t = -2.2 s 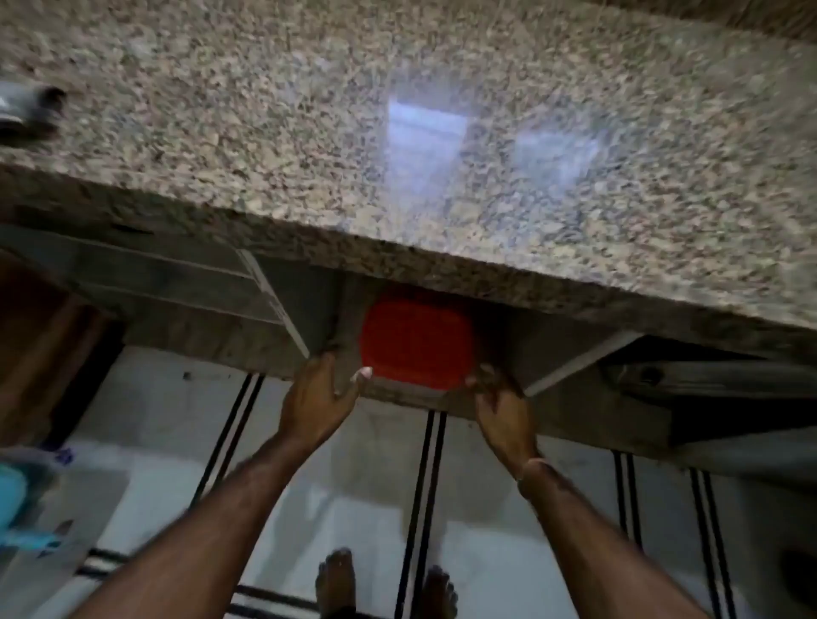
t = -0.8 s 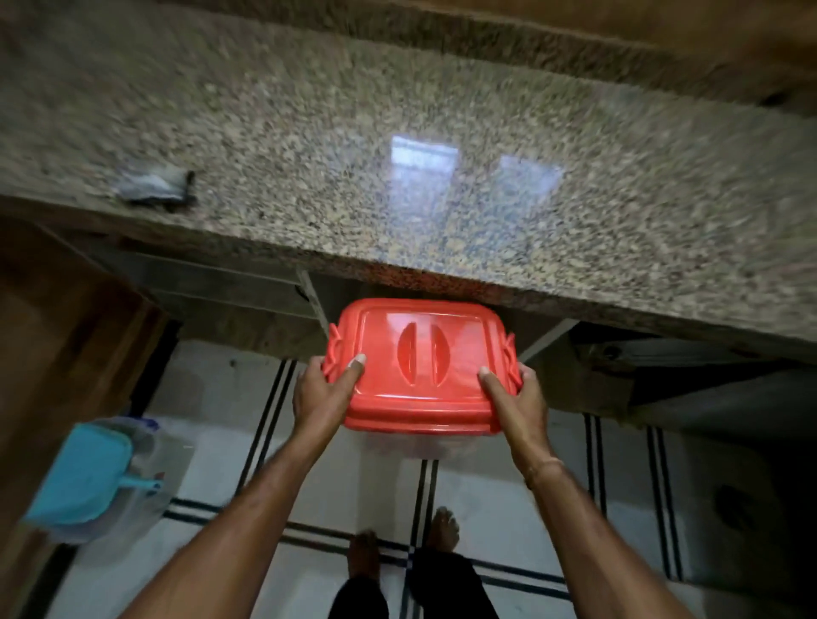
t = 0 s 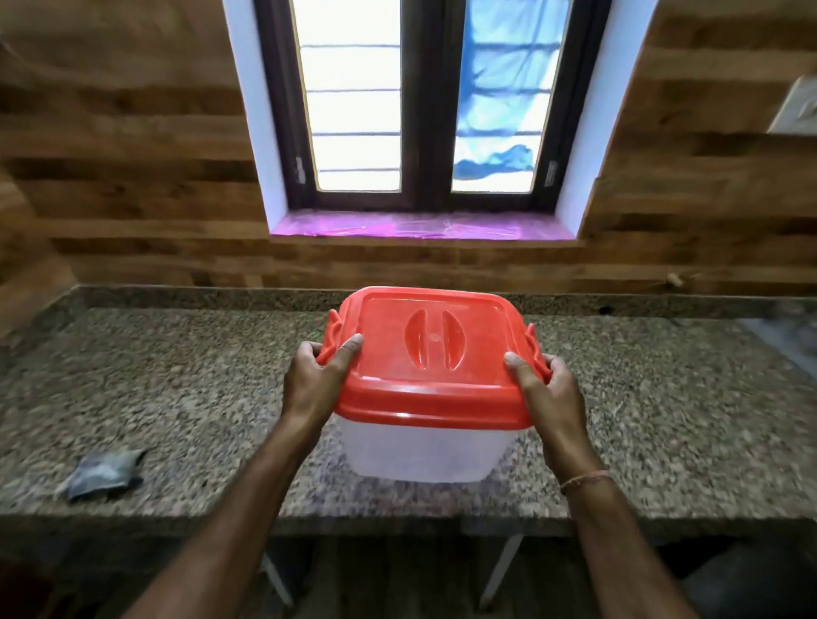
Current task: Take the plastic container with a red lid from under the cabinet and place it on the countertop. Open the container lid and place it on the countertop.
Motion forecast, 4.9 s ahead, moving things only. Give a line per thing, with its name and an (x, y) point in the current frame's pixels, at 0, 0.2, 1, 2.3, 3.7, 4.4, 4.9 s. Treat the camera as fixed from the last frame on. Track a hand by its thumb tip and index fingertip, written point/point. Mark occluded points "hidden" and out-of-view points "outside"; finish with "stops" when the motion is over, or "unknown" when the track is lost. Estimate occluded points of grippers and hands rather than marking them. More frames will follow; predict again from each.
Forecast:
translucent plastic container: (428, 434) (455, 371) (458, 356) (451, 350) (460, 321) (465, 328) (465, 328)
red plastic lid: (434, 351) (454, 321) (454, 331) (453, 329) (566, 417) (558, 425) (588, 412)
left hand: (359, 335)/(340, 351) (402, 297)/(383, 314) (379, 305)/(393, 327) (414, 286)/(383, 283) (543, 317)/(512, 298) (546, 309)/(512, 289) (401, 274)/(371, 261)
right hand: (508, 351)/(523, 352) (517, 309)/(527, 316) (508, 283)/(512, 306) (510, 280)/(520, 291) (632, 388)/(645, 384) (621, 375)/(641, 369) (457, 252)/(463, 243)

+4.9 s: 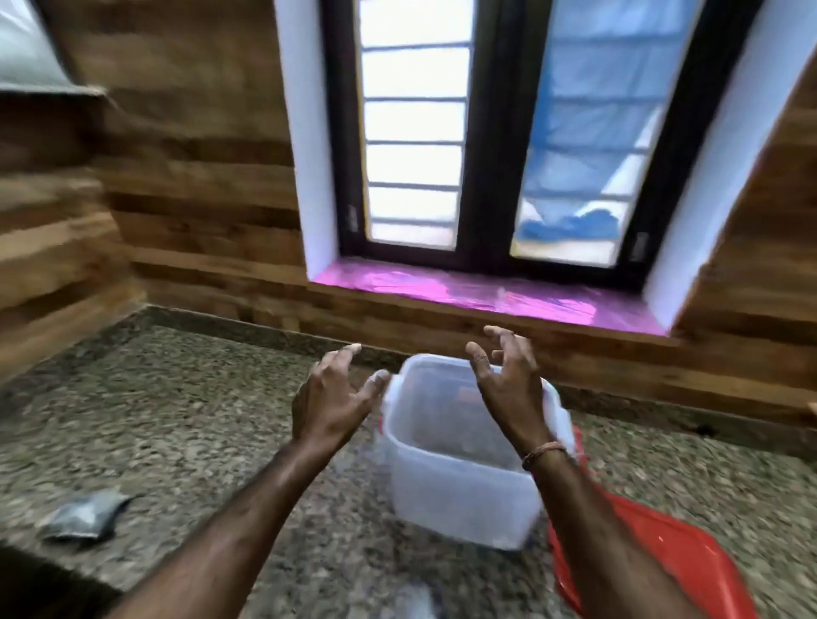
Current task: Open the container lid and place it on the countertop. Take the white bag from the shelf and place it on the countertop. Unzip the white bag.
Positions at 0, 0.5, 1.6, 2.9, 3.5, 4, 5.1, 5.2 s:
white zip bag: (23, 49) (23, 49) outside (262, 307) (283, 466) (294, 446) (301, 470) (305, 471)
left hand: (386, 371)/(359, 346) (47, 240)/(26, 226) outside (125, 217)/(105, 231) (170, 435)/(159, 440) (147, 391)/(136, 398) (200, 437)/(189, 418) (220, 427)/(207, 415)
right hand: (468, 349)/(481, 336) (181, 234)/(200, 230) outside (244, 231)/(256, 234) (278, 394)/(287, 388) (118, 461)/(139, 449) (230, 389)/(254, 407) (236, 389)/(260, 406)

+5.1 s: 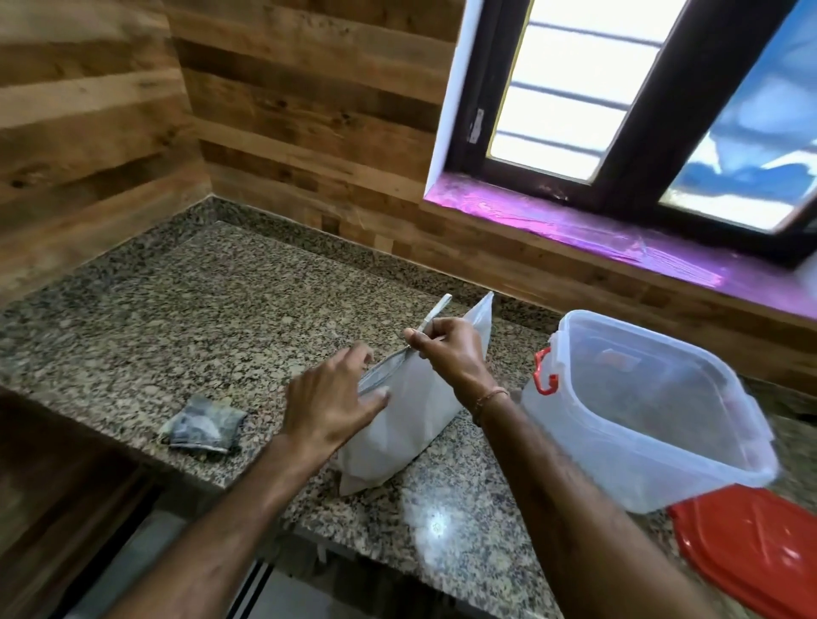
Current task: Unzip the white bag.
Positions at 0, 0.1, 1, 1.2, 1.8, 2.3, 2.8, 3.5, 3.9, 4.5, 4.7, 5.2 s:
white zip bag: (411, 406) (413, 407) (432, 393) (433, 391) (420, 401) (416, 402) (418, 402) (420, 407) (418, 417) (414, 431) (414, 430) (430, 324)
left hand: (391, 383)/(372, 359) (407, 374)/(383, 356) (396, 387)/(377, 396) (394, 390)/(381, 390) (369, 415)/(346, 403) (328, 428)/(309, 404) (341, 387)/(356, 439) (356, 419)/(344, 415) (377, 435)/(354, 461) (364, 430)/(362, 446) (370, 442)/(370, 452) (393, 323)/(396, 332)
right hand: (404, 329)/(424, 352) (409, 329)/(430, 351) (503, 285)/(506, 309) (500, 289)/(507, 305) (458, 342)/(452, 323) (474, 328)/(492, 322) (468, 322)/(500, 347) (495, 344)/(494, 350) unknown

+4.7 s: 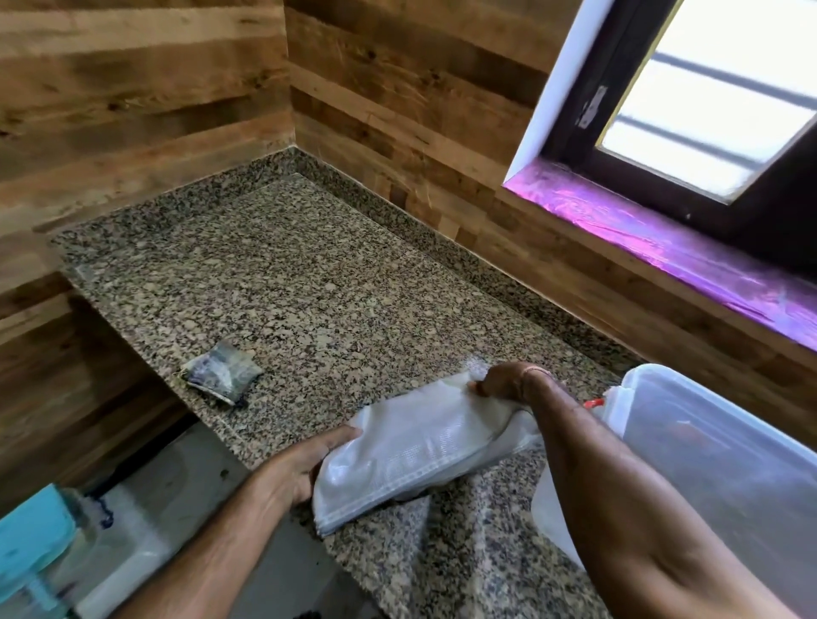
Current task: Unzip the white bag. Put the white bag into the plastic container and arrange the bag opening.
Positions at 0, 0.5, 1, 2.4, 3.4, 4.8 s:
white zip bag: (419, 443) (457, 339) (763, 356) (779, 491) (800, 506) (798, 502)
left hand: (365, 443)/(366, 451) (401, 332)/(411, 339) (685, 320)/(664, 315) (704, 446)/(697, 407) (693, 431)/(688, 395) (755, 410)/(727, 393)
right hand: (468, 384)/(488, 399) (539, 282)/(553, 300) outside outside outside outside

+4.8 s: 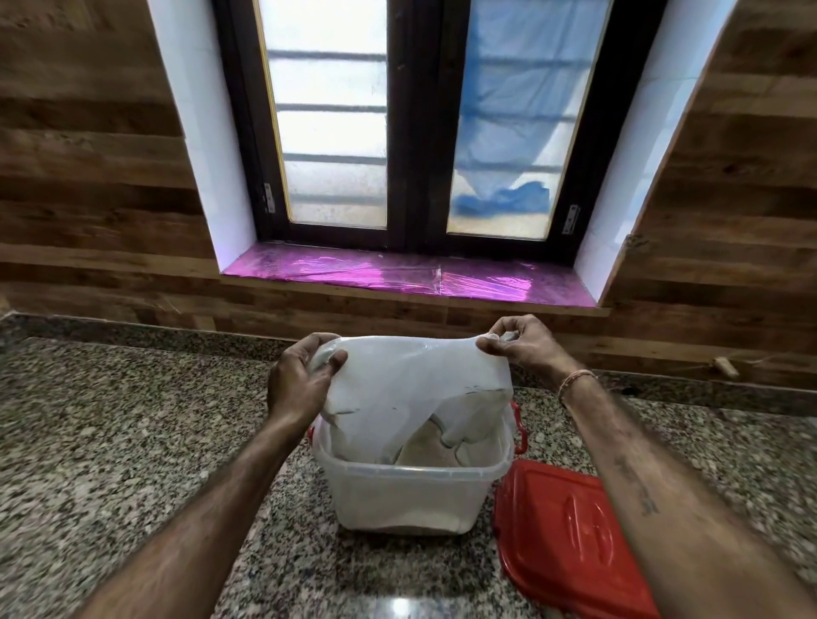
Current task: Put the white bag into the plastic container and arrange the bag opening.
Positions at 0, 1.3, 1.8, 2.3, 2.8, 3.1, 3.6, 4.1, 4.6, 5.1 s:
white zip bag: (415, 393) (407, 383) (436, 391) (427, 390) (431, 389) (437, 394) (419, 398) (425, 386) (422, 392) (431, 368)
left hand: (348, 351)/(341, 349) (382, 330)/(375, 338) (508, 306)/(461, 317) (483, 306)/(471, 315) (475, 319)/(472, 324) (489, 331)/(483, 337) (421, 348)/(414, 352) (389, 351)/(381, 334) (405, 332)/(405, 331) (355, 399)/(345, 394)
right hand: (474, 345)/(489, 347) (476, 362)/(496, 371) (471, 361)/(496, 364) (478, 388)/(498, 395) (502, 355)/(498, 345) (499, 323)/(491, 329) (501, 312)/(496, 318) (477, 329)/(489, 342) (411, 340)/(428, 343) (442, 306)/(446, 320)

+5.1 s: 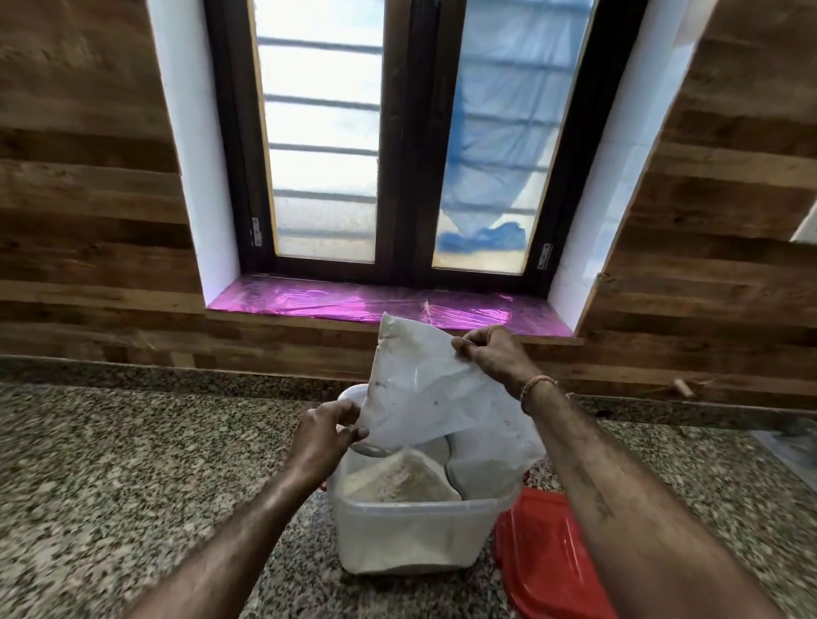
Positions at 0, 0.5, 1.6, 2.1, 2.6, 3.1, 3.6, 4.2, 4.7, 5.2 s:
white zip bag: (440, 402) (440, 403) (433, 413) (421, 416) (416, 422) (420, 425) (420, 419) (415, 416) (414, 422) (428, 422)
left hand: (366, 437)/(358, 432) (381, 374)/(374, 367) (394, 357)/(389, 328) (387, 349)/(382, 349) (365, 357)/(369, 361) (438, 362)/(430, 372) (418, 366)/(418, 374) (426, 362)/(423, 366) (435, 379)/(432, 380) (366, 418)/(348, 410)
right hand: (448, 341)/(453, 355) (449, 338)/(456, 359) (433, 354)/(441, 364) (420, 363)/(443, 373) (491, 366)/(497, 368) (515, 340)/(490, 342) (502, 363)/(466, 378) (513, 368)/(488, 362) (496, 357)/(485, 349) (498, 350)/(514, 360)

